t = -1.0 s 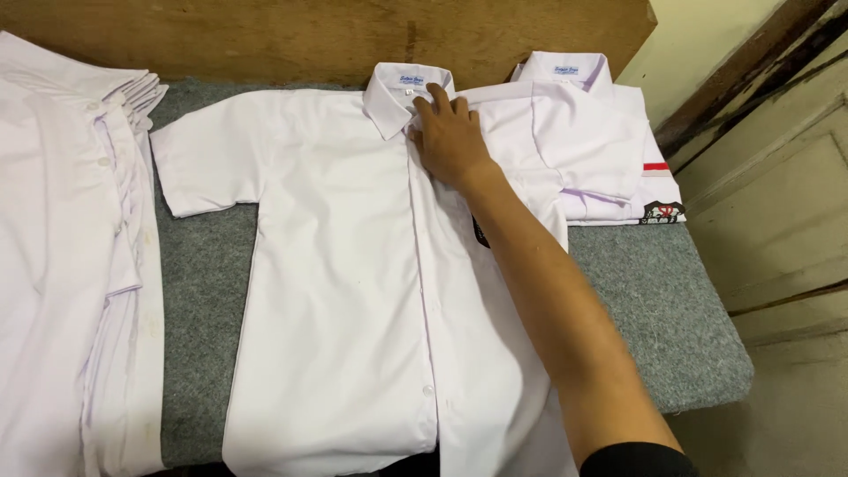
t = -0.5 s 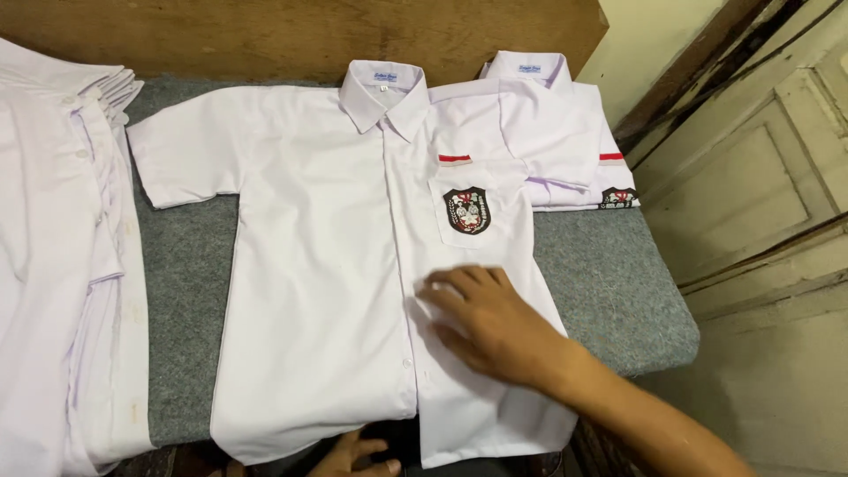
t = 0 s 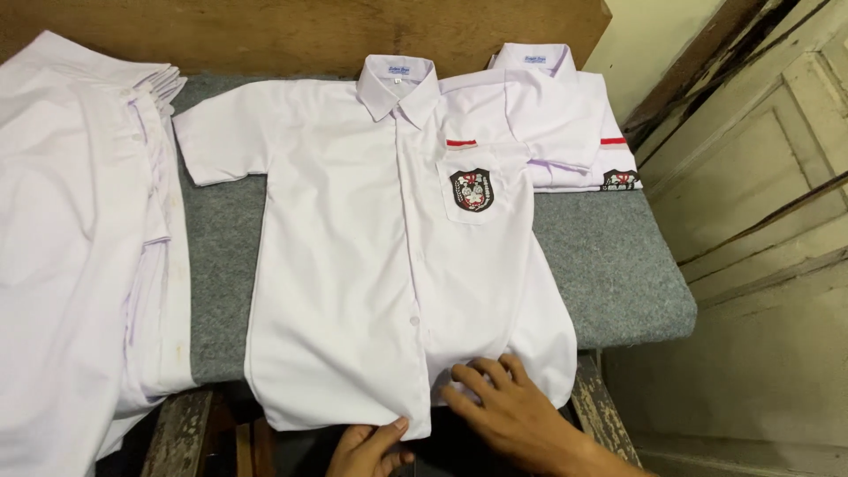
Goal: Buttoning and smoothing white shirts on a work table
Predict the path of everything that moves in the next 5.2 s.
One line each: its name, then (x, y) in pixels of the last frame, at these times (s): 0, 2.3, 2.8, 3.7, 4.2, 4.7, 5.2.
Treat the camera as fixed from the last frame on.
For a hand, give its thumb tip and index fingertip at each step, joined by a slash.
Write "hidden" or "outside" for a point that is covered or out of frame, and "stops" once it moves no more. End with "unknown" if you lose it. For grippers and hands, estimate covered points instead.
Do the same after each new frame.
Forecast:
white short-sleeved shirt with chest badge: (401, 248) (389, 255) (391, 246) (396, 248) (396, 238) (393, 227) (398, 230)
right hand: (466, 415)/(445, 395) (399, 101)/(401, 89) (400, 107)/(405, 97) (558, 93)/(579, 99) (583, 78)/(583, 85) (525, 77)/(536, 58) (439, 152)/(455, 119)

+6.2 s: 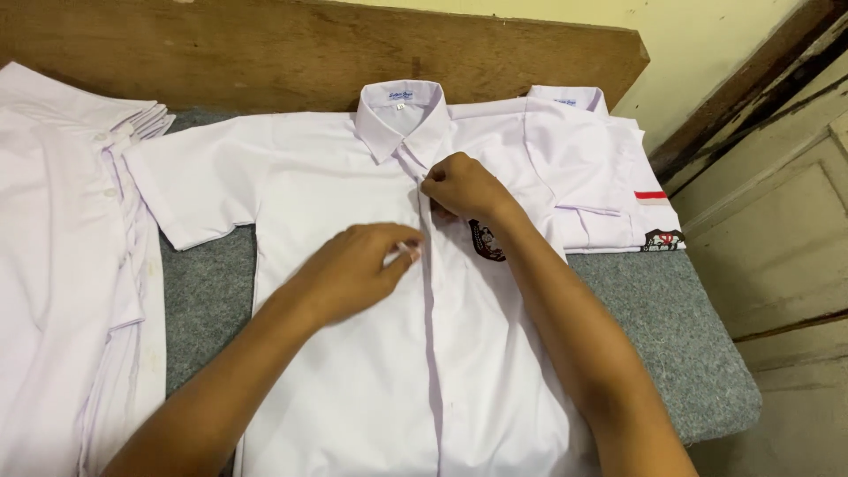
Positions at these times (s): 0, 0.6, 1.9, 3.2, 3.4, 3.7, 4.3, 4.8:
left hand: (410, 255)/(421, 241) (405, 193)/(410, 189) (404, 184)/(405, 173) (403, 187)/(411, 186) stops
right hand: (425, 190)/(427, 199) (418, 182)/(425, 187) (420, 180)/(414, 178) (424, 178)/(419, 174) (423, 183)/(420, 182) stops

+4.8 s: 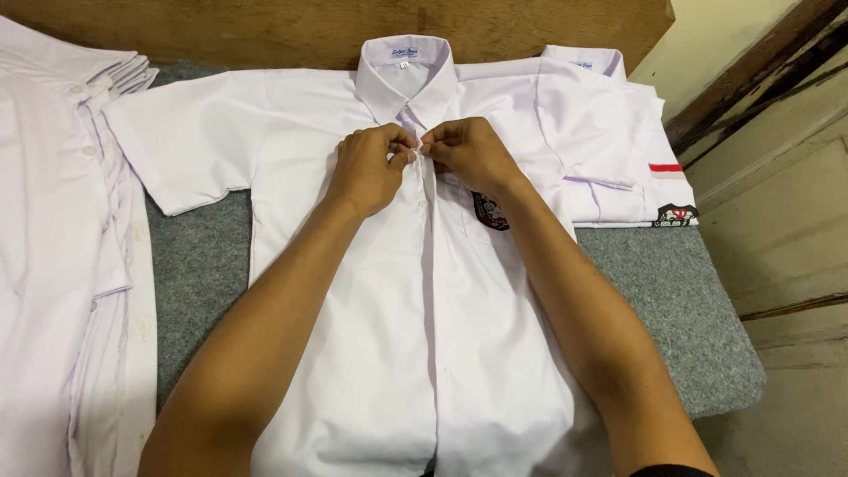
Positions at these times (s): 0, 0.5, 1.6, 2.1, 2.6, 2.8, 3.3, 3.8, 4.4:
left hand: (407, 155)/(416, 149) (407, 145)/(413, 149) (405, 148)/(410, 145) (410, 145)/(410, 150) (410, 143)/(409, 147) (406, 146)/(403, 140) (396, 152)/(389, 131) (403, 151)/(391, 128) (399, 150)/(381, 125)

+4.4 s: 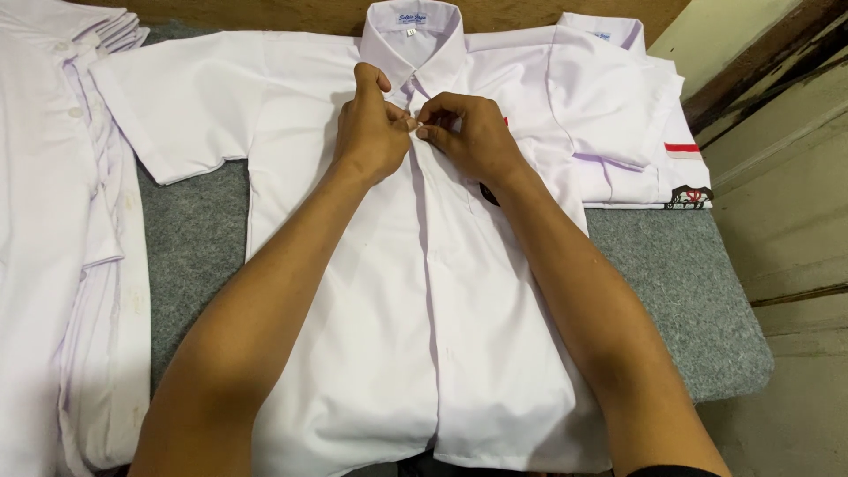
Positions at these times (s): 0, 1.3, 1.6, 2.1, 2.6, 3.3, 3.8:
left hand: (404, 123)/(385, 95) (401, 129)/(394, 97) (399, 132)/(399, 101) (438, 155)/(403, 123) (440, 184)/(403, 143) (447, 211)/(437, 205) (448, 231)/(444, 230)
right hand: (418, 130)/(420, 125) (421, 129)/(423, 125) (422, 131)/(419, 130) (444, 107)/(432, 77) (416, 79)/(412, 75) (409, 74)/(412, 72) (424, 71)/(419, 73)

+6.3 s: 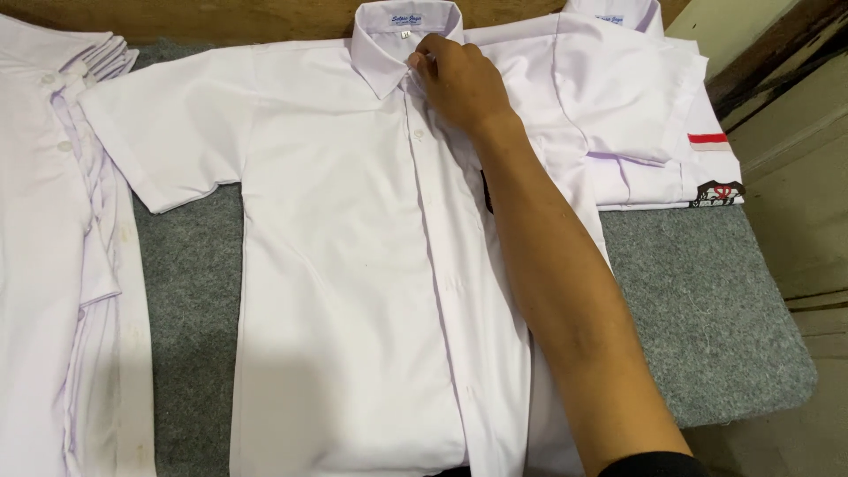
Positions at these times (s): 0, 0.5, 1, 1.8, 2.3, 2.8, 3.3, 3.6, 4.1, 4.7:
right hand: (422, 57)/(422, 70) (489, 3)/outside (416, 202)/(440, 201) (440, 196)/(445, 205) (445, 187)/(447, 197) (443, 196)/(444, 191) (440, 176)/(446, 186) (437, 188)/(445, 189) (449, 192)/(447, 191) (439, 182)/(442, 186)

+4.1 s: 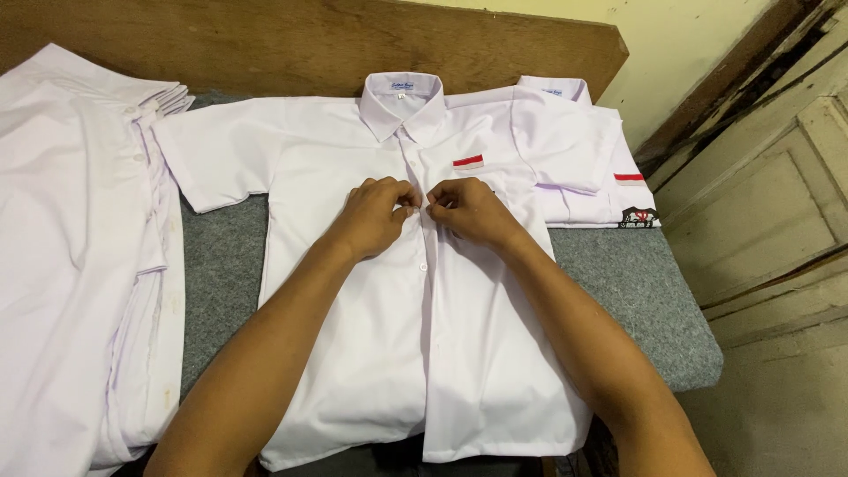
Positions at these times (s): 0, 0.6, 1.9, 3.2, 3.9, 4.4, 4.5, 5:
left hand: (407, 210)/(417, 208) (415, 212)/(417, 207) (413, 217)/(414, 200) (410, 206)/(414, 199) (406, 208)/(404, 194) stops

